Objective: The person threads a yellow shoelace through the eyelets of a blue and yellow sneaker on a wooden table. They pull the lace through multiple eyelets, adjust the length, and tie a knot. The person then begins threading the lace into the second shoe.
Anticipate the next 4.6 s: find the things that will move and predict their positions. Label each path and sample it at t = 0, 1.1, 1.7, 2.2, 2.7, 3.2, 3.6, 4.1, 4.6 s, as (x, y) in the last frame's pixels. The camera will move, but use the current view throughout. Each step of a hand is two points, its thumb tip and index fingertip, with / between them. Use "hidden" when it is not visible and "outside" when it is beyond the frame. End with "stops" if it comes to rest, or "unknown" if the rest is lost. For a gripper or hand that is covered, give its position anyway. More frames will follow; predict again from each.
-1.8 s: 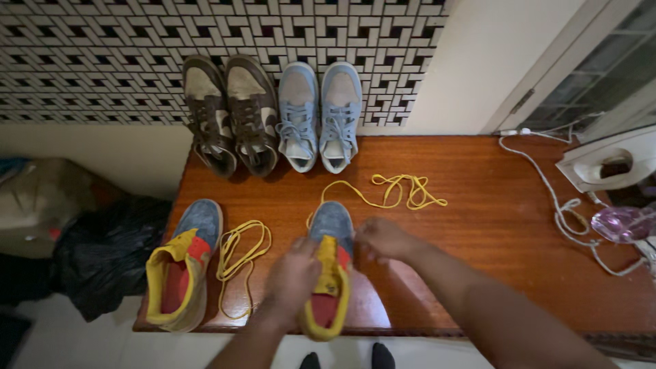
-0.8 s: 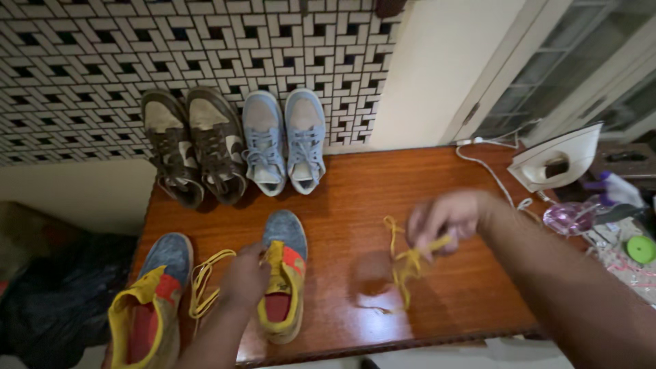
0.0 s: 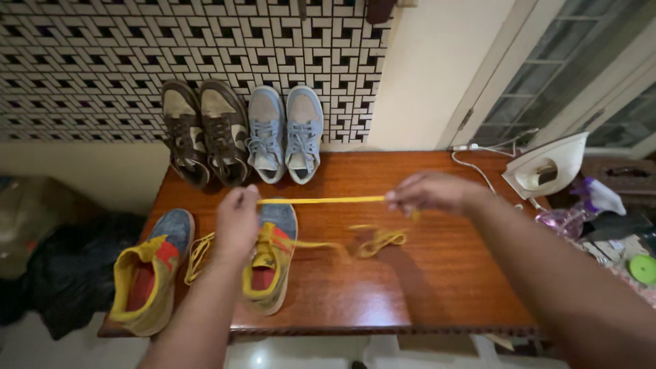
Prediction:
yellow shoelace: (343, 200) (271, 248) (338, 244) (350, 228) (353, 222) (346, 221) (344, 221) (342, 217) (348, 212)
left hand: (254, 188)/(259, 201) (228, 186)/(237, 194) (264, 202)/(274, 190) (339, 226)/(338, 229) (342, 227)/(346, 234) (337, 233)/(338, 225) (336, 232)/(336, 224) (338, 226)/(338, 225) (338, 223)/(338, 217)
right hand: (391, 195)/(392, 209) (322, 270)/(314, 264) (363, 244)/(345, 244) (369, 231)/(350, 222) (367, 228)/(346, 215) (367, 223)/(349, 210) (365, 224)/(348, 208) (353, 222)/(350, 215) (361, 219)/(357, 207)

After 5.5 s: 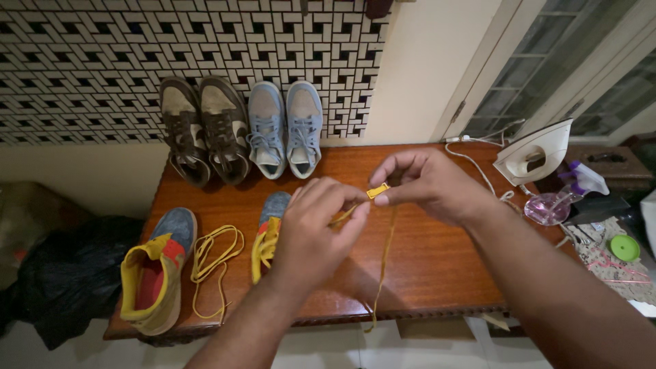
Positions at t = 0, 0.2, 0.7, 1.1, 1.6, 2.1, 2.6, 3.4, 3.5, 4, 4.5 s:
yellow shoelace: (376, 192) (374, 193) (370, 199) (362, 200) (365, 209) (359, 209) (355, 211) (340, 216) (346, 211) (393, 175) (329, 182)
left hand: (362, 208)/(358, 202) (362, 204)/(357, 200) (357, 217)/(358, 201) (353, 211)/(353, 206) (351, 216)/(351, 218) (343, 214)/(343, 217) (339, 217)/(341, 219) (298, 230)/(288, 239) (287, 230)/(275, 239) (224, 217)/(215, 226) (126, 204)/(116, 207)
right hand: (384, 198)/(377, 185) (383, 199)/(376, 187) (379, 202)/(372, 197) (378, 202)/(371, 198) (381, 205)/(365, 204) (377, 205)/(366, 201) (377, 208)/(361, 207) (385, 210)/(389, 213) (393, 205)/(397, 206) (441, 165)/(441, 166) (465, 171)/(494, 181)

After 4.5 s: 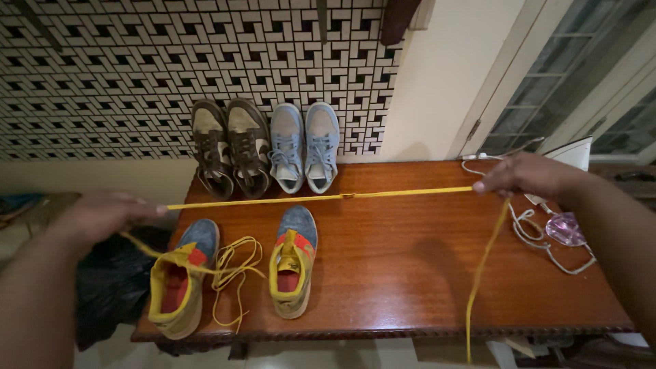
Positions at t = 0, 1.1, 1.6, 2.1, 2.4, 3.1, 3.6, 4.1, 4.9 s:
yellow shoelace: (346, 196) (336, 255) (336, 254) (348, 253) (354, 255) (430, 200) (376, 201) (356, 167) (362, 175)
left hand: (162, 212)/(153, 215) (246, 206)/(253, 200) (256, 199)/(261, 187) (324, 202)/(323, 182) (359, 207)/(360, 183) (361, 285)/(367, 284) (396, 216)/(401, 192) (341, 180)/(346, 186) (352, 176)/(354, 185)
right hand: (478, 188)/(508, 198) (473, 221)/(472, 223) (488, 225)/(478, 219) (378, 208)/(368, 198) (363, 208)/(359, 211) (459, 157)/(454, 156) (409, 159)/(385, 155) (528, 73)/(511, 79) (369, 179)/(362, 180)

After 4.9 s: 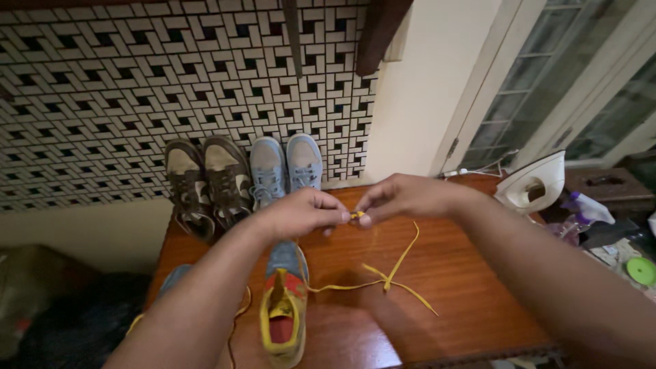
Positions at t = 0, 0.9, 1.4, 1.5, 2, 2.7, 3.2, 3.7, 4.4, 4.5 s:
yellow shoelace: (356, 216) (377, 224) (381, 213) (382, 207) (383, 190) (392, 205) (388, 205) (388, 200) (376, 216) (376, 217)
left hand: (346, 218)/(348, 226) (361, 234)/(368, 248) (372, 240)/(379, 248) (375, 229)/(383, 240) (362, 223)/(358, 232) (300, 241)/(297, 242) (264, 216)/(258, 213) (246, 192)/(240, 187) (358, 296)/(363, 308) (368, 265)/(385, 271)
right hand: (365, 222)/(356, 221) (395, 221)/(383, 223) (391, 196)/(380, 201) (393, 193)/(380, 193) (401, 172)/(391, 165) (420, 190)/(417, 188) (423, 195)/(418, 196) (421, 194)/(417, 190) (394, 200)/(389, 197) (392, 201)/(387, 199)

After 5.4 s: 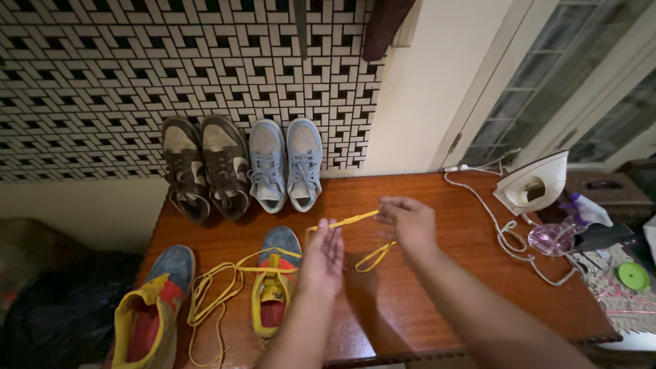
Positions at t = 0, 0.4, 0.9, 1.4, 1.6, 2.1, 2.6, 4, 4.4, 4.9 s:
yellow shoelace: (354, 218) (337, 212) (305, 205) (284, 207) (302, 217) (354, 252) (341, 295) (346, 221) (409, 159) (406, 115)
left hand: (320, 224)/(325, 222) (270, 220)/(272, 221) (162, 216)/(167, 216) (23, 220)/(34, 217) outside outside (132, 172)/(110, 138) (391, 129)/(393, 113) (365, 38)/outside (369, 16)/outside
right hand: (388, 207)/(382, 201) (399, 200)/(396, 196) (439, 183)/(435, 180) (492, 192)/(498, 184) (532, 187)/(532, 183) (625, 203)/(636, 191) (480, 160)/(491, 112) (416, 92)/(395, 96) outside outside

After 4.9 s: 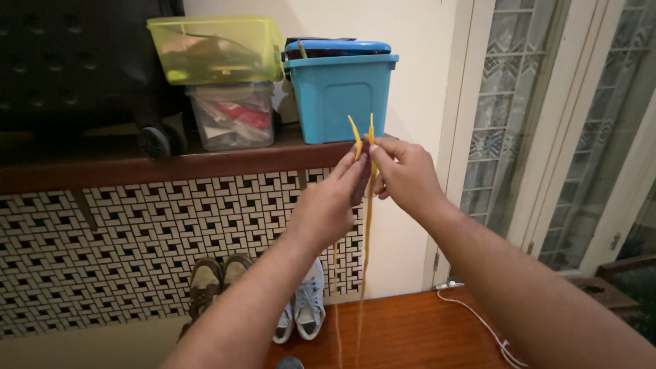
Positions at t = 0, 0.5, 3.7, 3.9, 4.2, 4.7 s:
yellow shoelace: (367, 246) (359, 265) (377, 258) (378, 266) (371, 271) (357, 283)
left hand: (341, 201)/(364, 153) (346, 198)/(357, 166) outside outside (355, 301)/(347, 293) (358, 237)/(354, 234)
right hand: (373, 148)/(361, 144) (363, 143)/(357, 150) (401, 137)/(401, 141) (390, 156)/(392, 155) unknown

